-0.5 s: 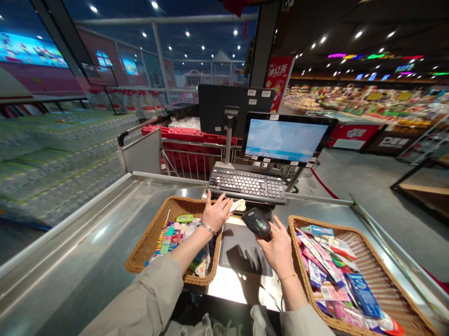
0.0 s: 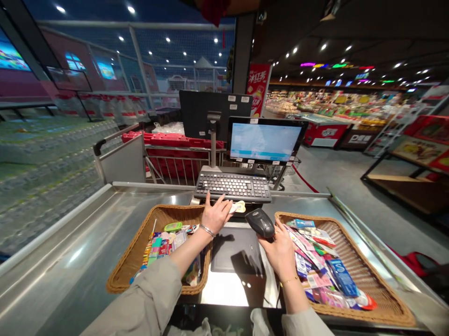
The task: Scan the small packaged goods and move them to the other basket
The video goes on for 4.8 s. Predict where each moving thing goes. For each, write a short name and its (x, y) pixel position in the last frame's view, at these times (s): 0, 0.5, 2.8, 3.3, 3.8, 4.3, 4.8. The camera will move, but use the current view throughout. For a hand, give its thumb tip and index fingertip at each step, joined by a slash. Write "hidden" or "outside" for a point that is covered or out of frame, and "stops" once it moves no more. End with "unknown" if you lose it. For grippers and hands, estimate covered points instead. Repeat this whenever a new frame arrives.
black handheld barcode scanner: (260, 224) (290, 232) hidden (240, 223) (231, 224) (235, 224) (235, 224)
white and pale yellow candy packet: (238, 207) (260, 211) hidden hidden hidden hidden hidden
left hand: (232, 212)/(236, 203) (253, 215)/(258, 206) (231, 227)/(237, 213) (194, 230)/(197, 216) (188, 242)/(195, 229) (203, 246)/(208, 235) (206, 259)/(211, 234)
right hand: (261, 235)/(261, 230) (287, 242)/(289, 236) unknown

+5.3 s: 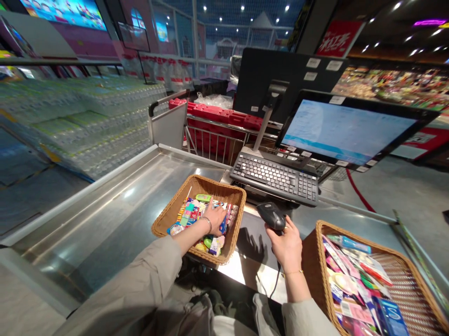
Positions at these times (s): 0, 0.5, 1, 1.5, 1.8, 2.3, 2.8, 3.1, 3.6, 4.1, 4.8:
black handheld barcode scanner: (272, 217) (269, 216) (272, 216) (270, 213) (266, 211) (259, 210) (271, 214) (279, 218) (285, 222) (285, 223) (297, 223)
blue and red candy stick pack: hidden hidden hidden hidden (204, 202) (218, 197) (241, 196) (252, 197) (260, 198) (261, 198) (267, 199)
left hand: (224, 234)/(229, 214) (222, 236)/(224, 210) (222, 233)/(220, 221) (213, 213)/(214, 210) (200, 206)/(202, 204) (210, 200)/(216, 194) (226, 199)/(236, 191) (235, 199)/(246, 191) (244, 199)/(255, 192) (244, 199)/(256, 193) (255, 200)/(262, 193)
right hand: (268, 226)/(270, 228) (266, 226)/(268, 227) (269, 226)/(271, 227) (267, 224)/(269, 226) (264, 223)/(265, 221) (259, 222)/(259, 214) (271, 227)/(271, 219) (281, 231)/(280, 221) (289, 237)/(286, 227) (290, 238)/(287, 229) (299, 238)/(298, 226)

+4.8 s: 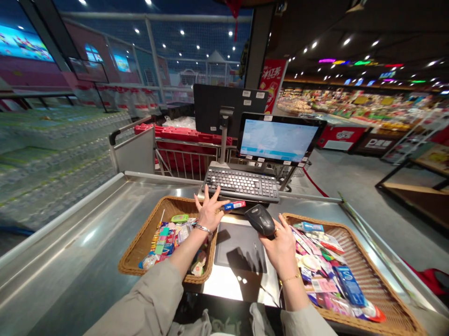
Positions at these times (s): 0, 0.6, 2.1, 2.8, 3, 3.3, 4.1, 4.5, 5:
black handheld barcode scanner: (260, 220) (283, 227) (389, 282) (331, 241) (317, 235) (285, 223) (234, 220) (227, 220) (226, 220)
blue and red candy stick pack: (234, 205) (252, 207) (322, 227) hidden hidden hidden hidden hidden hidden
left hand: (224, 209)/(229, 201) (243, 210)/(247, 203) (299, 235)/(316, 223) (273, 225)/(270, 203) (263, 222)/(260, 200) (242, 221)/(238, 200) (190, 234)/(185, 218) (189, 249)/(184, 231) (202, 265)/(192, 240)
right hand: (264, 233)/(262, 223) (282, 238)/(284, 229) (376, 289)/(379, 290) (323, 251)/(325, 250) (309, 243)/(312, 243) (280, 232)/(283, 234) (234, 232)/(236, 228) (227, 231)/(228, 226) (227, 231)/(228, 227)

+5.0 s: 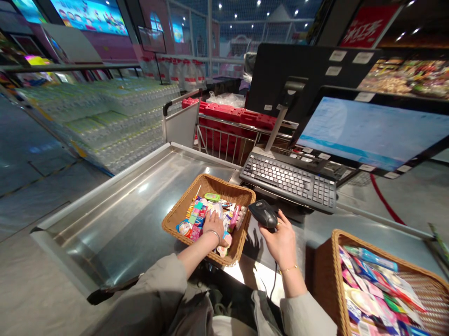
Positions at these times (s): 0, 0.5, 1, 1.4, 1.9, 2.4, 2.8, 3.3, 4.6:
black handheld barcode scanner: (263, 215) (268, 217) (269, 218) (271, 217) (274, 216) (284, 221) (296, 224) (310, 232) (331, 239)
long white candy pack with blue end: hidden hidden hidden (223, 215) (232, 207) (246, 196) (266, 197) (282, 200) (300, 204)
right hand: (263, 226)/(264, 222) (266, 228)/(267, 223) (268, 229)/(269, 224) (270, 230)/(270, 224) (274, 229)/(274, 223) (285, 234)/(286, 224) (297, 239)/(296, 232) (314, 249)/(312, 238) (332, 257)/(332, 244)

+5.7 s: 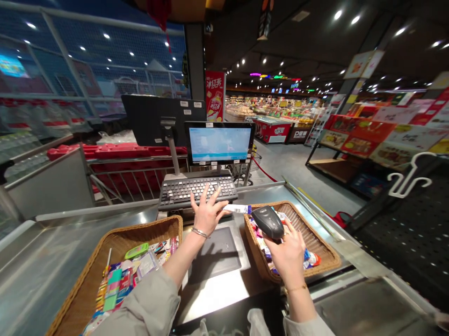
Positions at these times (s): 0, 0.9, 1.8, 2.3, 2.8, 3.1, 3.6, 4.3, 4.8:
black handheld barcode scanner: (268, 223) (304, 229) (299, 226) (264, 222) (230, 219) (220, 221) (206, 230) (200, 236) (198, 234)
long white candy pack with blue end: (238, 209) (258, 222) (279, 240) stops
left hand: (229, 210)/(228, 204) (252, 219)/(253, 213) (254, 222)/(250, 203) unknown
right hand: (263, 233)/(267, 232) (298, 237)/(303, 237) (291, 233)/(298, 231) unknown

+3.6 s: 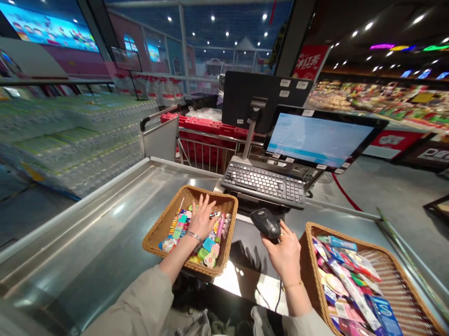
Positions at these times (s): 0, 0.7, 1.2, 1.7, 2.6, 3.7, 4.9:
black handheld barcode scanner: (265, 224) (255, 225) (252, 222) (254, 219) (253, 218) (250, 221) (261, 233)
pink candy tube with green cap: (221, 225) (221, 225) (221, 225) (220, 227) (217, 229) (210, 216) (228, 210)
left hand: (216, 216)/(215, 203) (215, 221)/(214, 207) (221, 218)/(222, 209) (225, 217)/(223, 212) (219, 224)/(215, 221) (202, 219)/(201, 217) (217, 214)/(217, 210)
right hand: (264, 235)/(266, 231) (255, 235)/(257, 232) (252, 231)/(254, 227) (252, 228)/(255, 224) (251, 227)/(253, 223) (251, 233)/(252, 226) (263, 246)/(263, 237)

